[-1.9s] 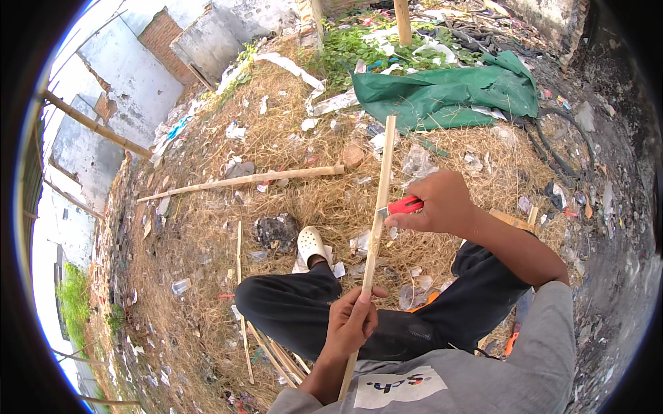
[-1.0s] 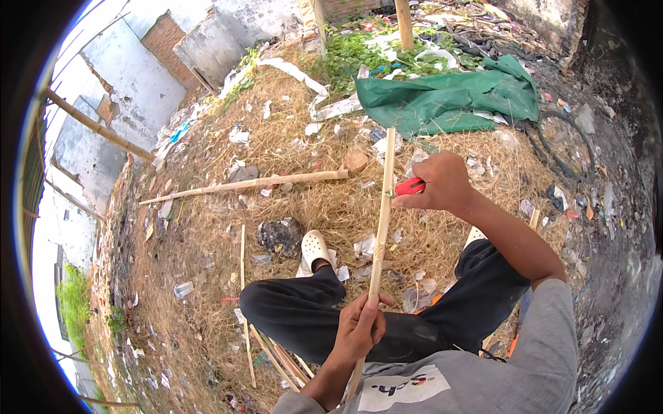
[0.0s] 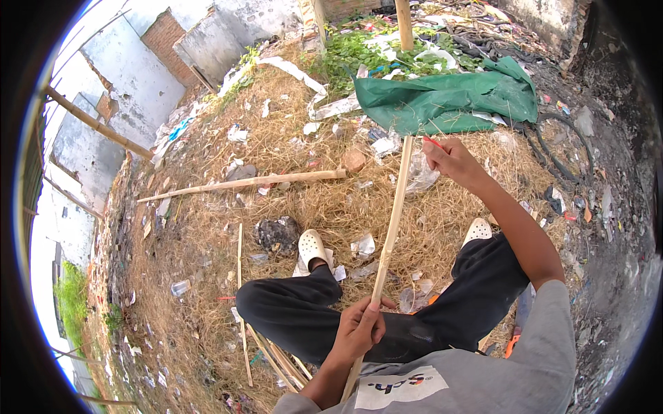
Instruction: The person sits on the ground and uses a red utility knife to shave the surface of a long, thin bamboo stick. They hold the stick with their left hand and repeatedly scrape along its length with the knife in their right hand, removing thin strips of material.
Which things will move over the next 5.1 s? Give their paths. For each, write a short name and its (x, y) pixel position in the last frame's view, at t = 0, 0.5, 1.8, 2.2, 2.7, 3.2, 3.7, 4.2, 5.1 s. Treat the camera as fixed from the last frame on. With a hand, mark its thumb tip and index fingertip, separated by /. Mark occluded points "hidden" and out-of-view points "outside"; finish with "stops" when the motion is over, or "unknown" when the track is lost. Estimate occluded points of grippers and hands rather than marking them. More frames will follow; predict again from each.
long thin bamboo stick: (384, 265) (411, 251) (373, 219) (378, 222) (385, 226) (402, 231) (384, 226) (382, 235) (429, 250)
red utility knife: (435, 144) (465, 121) (392, 216) (395, 213) (410, 179) (433, 156) (408, 203) (404, 200) (482, 102)
left hand: (373, 301)/(392, 303) (382, 325)/(395, 327) (373, 277)/(380, 267) (374, 293)/(380, 283) (375, 303)/(378, 290) (383, 317)/(389, 306) (375, 315)/(376, 301) (374, 317)/(374, 301) (393, 334)/(398, 324)
right hand: (423, 146)/(437, 169) (443, 113)/(450, 126) (380, 233)/(416, 209) (383, 221)/(420, 204) (393, 198)/(427, 184) (415, 168)/(444, 165) (395, 209)/(430, 197) (390, 222)/(425, 201) (462, 102)/(481, 125)

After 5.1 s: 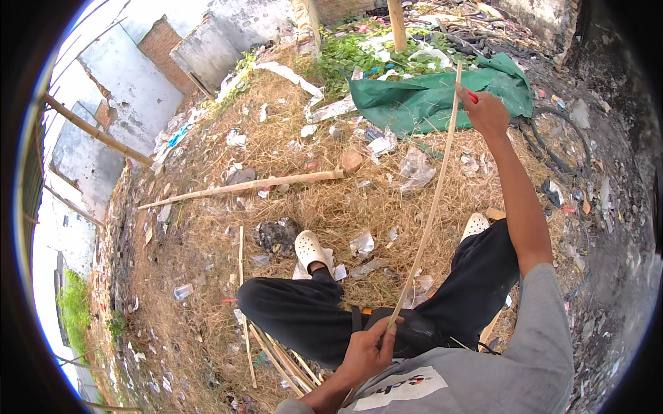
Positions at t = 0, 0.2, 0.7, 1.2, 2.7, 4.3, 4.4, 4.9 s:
long thin bamboo stick: (424, 243) (402, 230) (403, 218) (362, 196) (358, 187) (362, 193) stops
red utility knife: (471, 97) (462, 102) (435, 117) (391, 217) (384, 211) (388, 222) (386, 230) (384, 224)
left hand: (391, 327)/(396, 317) (384, 310)/(397, 308) (374, 331)/(383, 337) (365, 280)/(376, 292) (367, 283)/(375, 295) (358, 276)/(372, 290) stops
right hand: (451, 99)/(472, 121) (445, 113)/(456, 137) (415, 119)/(420, 137) (378, 234)/(406, 213) (373, 234)/(406, 204) (375, 229)/(406, 209) (373, 248)/(404, 222) (371, 245)/(401, 216)

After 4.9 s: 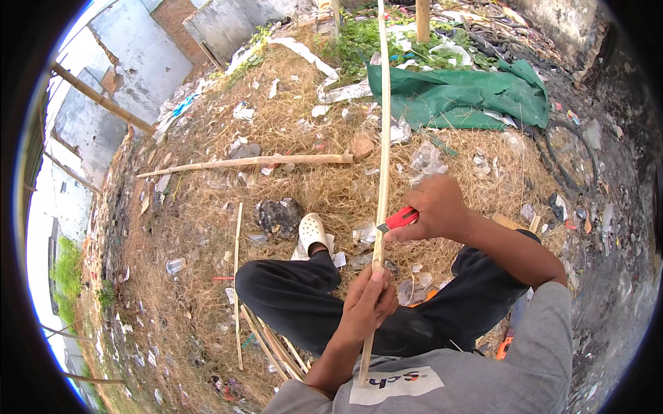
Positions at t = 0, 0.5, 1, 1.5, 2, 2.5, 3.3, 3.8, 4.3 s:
long thin bamboo stick: (383, 183) (386, 184) (405, 195) (428, 220) (403, 186) (394, 185) (410, 210) (435, 228) (426, 208)
red utility knife: (402, 218) (403, 223) (431, 147) (483, 106) (431, 192) (409, 220) (472, 137) (496, 99) (479, 141)
left hand: (374, 268)/(386, 284) (379, 281)/(387, 295) (389, 298)/(393, 306) (384, 332)/(383, 338) (381, 287)/(389, 302) (390, 279)/(395, 292) (387, 333)/(375, 337) (383, 348)/(378, 353) (386, 322)/(385, 330)
right hand: (387, 240)/(420, 212) (390, 239)/(426, 215) (408, 168)/(442, 161) (463, 102)/(479, 122) (413, 207)/(446, 194) (395, 233)/(427, 209) unknown

